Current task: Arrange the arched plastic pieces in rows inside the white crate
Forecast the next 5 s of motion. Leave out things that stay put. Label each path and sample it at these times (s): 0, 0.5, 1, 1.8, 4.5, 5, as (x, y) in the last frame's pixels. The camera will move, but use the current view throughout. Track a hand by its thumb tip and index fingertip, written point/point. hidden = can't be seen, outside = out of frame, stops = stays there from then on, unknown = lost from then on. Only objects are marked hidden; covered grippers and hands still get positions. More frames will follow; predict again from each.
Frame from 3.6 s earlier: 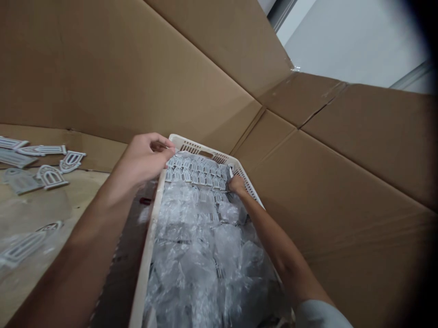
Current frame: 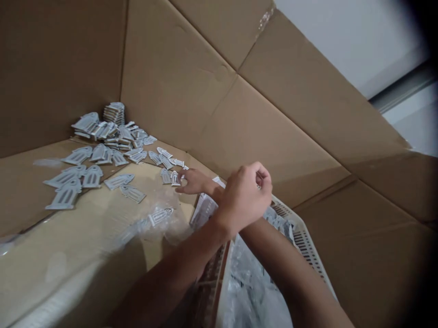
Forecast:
clear plastic bag: (161, 217) (171, 219) (179, 221) (182, 195) hidden hidden
white arched plastic piece: hidden hidden hidden hidden (267, 199) (248, 225)
left hand: (267, 180)/(270, 185) (256, 174)/(262, 183) (139, 228)/(136, 220) (87, 171)/(71, 169) unknown

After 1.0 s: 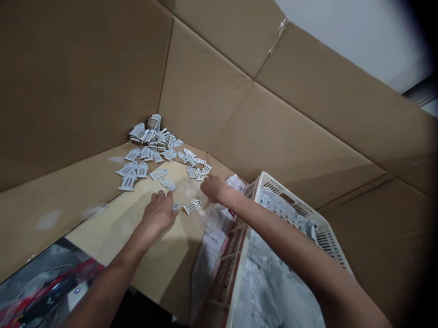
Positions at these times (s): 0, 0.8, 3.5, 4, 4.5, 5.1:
clear plastic bag: (204, 208) (206, 187) hidden hidden hidden hidden
white arched plastic piece: hidden hidden (280, 188) (263, 213) (263, 213) (250, 211)
left hand: (175, 209)/(172, 203) (141, 164)/(129, 163) unknown
right hand: (207, 200)/(200, 195) (148, 184)/(154, 172) (268, 183)/(274, 189) (263, 218)/(267, 215) (263, 212)/(271, 219) (248, 211)/(255, 211)

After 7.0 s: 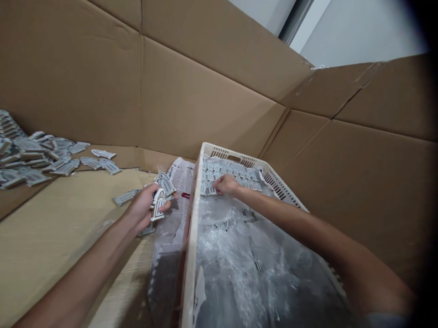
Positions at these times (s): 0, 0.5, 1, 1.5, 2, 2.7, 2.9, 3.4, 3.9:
bunch of white arched plastic pieces: (161, 196) (163, 200) (161, 196) (163, 198) (157, 202) (160, 196) (160, 195) (160, 192) (157, 186)
white arched plastic piece: hidden (174, 179) (221, 174) (221, 187) (220, 191) stops
white arched plastic piece: hidden hidden hidden (174, 189) (174, 184) (234, 182) (233, 189) (229, 190) hidden
white arched plastic piece: hidden hidden hidden hidden hidden hidden hidden (175, 191) (167, 180)
left hand: (166, 190)/(173, 189) (178, 184)/(174, 184) (178, 193)/(175, 190) (184, 191)/(173, 191) (180, 186)/(171, 182) (165, 201)/(164, 182) (166, 200)/(162, 183) (172, 190)/(168, 181) (174, 182)/(170, 182)
right hand: (214, 189)/(215, 190) (183, 169)/(192, 175) (222, 171)/(226, 175) (223, 185)/(227, 189) (214, 164)/(219, 172) (234, 182)/(237, 183) (234, 189)/(237, 188) (230, 187)/(234, 191) (170, 180)/(174, 183)

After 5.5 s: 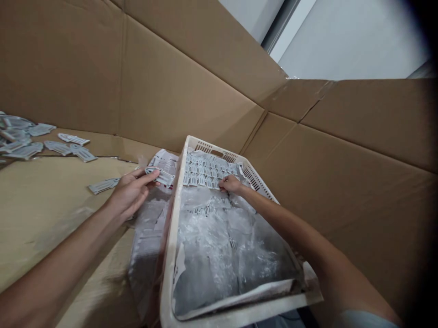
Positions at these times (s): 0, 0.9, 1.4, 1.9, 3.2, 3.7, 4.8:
white arched plastic piece: (161, 176) (227, 171) hidden hidden (224, 187) stops
left hand: (163, 174)/(159, 171) (149, 182)/(139, 186) unknown
right hand: (220, 184)/(221, 186) (226, 172)/(228, 176) unknown

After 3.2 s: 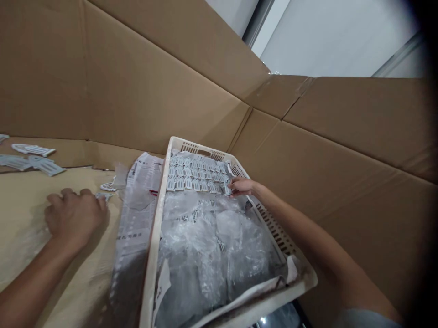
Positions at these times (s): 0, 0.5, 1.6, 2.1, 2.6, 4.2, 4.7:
white arched plastic piece: (60, 211) (60, 211) (60, 211) (60, 211) (60, 211) (107, 186) (132, 180)
right hand: (225, 187)/(229, 183) (228, 191)/(231, 188) (222, 180)/(225, 183) (217, 188)/(223, 188) (219, 186)/(225, 189) (228, 188)/(227, 189) (124, 189)/(136, 179)

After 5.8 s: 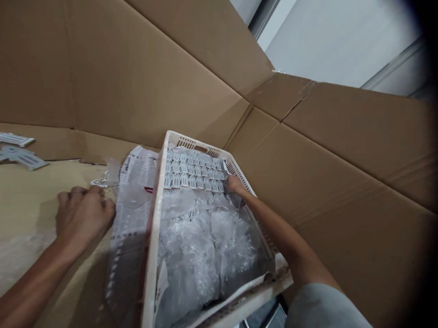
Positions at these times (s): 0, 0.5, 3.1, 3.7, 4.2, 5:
white arched plastic piece: hidden hidden hidden (211, 157) (169, 199) (165, 201)
small stack of white arched plastic pieces: hidden hidden (59, 196) (78, 186) (84, 182) (116, 180)
left hand: (109, 198)/(99, 195) (112, 195)/(110, 182) (48, 185)/(47, 180) (75, 183)/(78, 176) (82, 183)/(89, 171) (111, 182)/(112, 169)

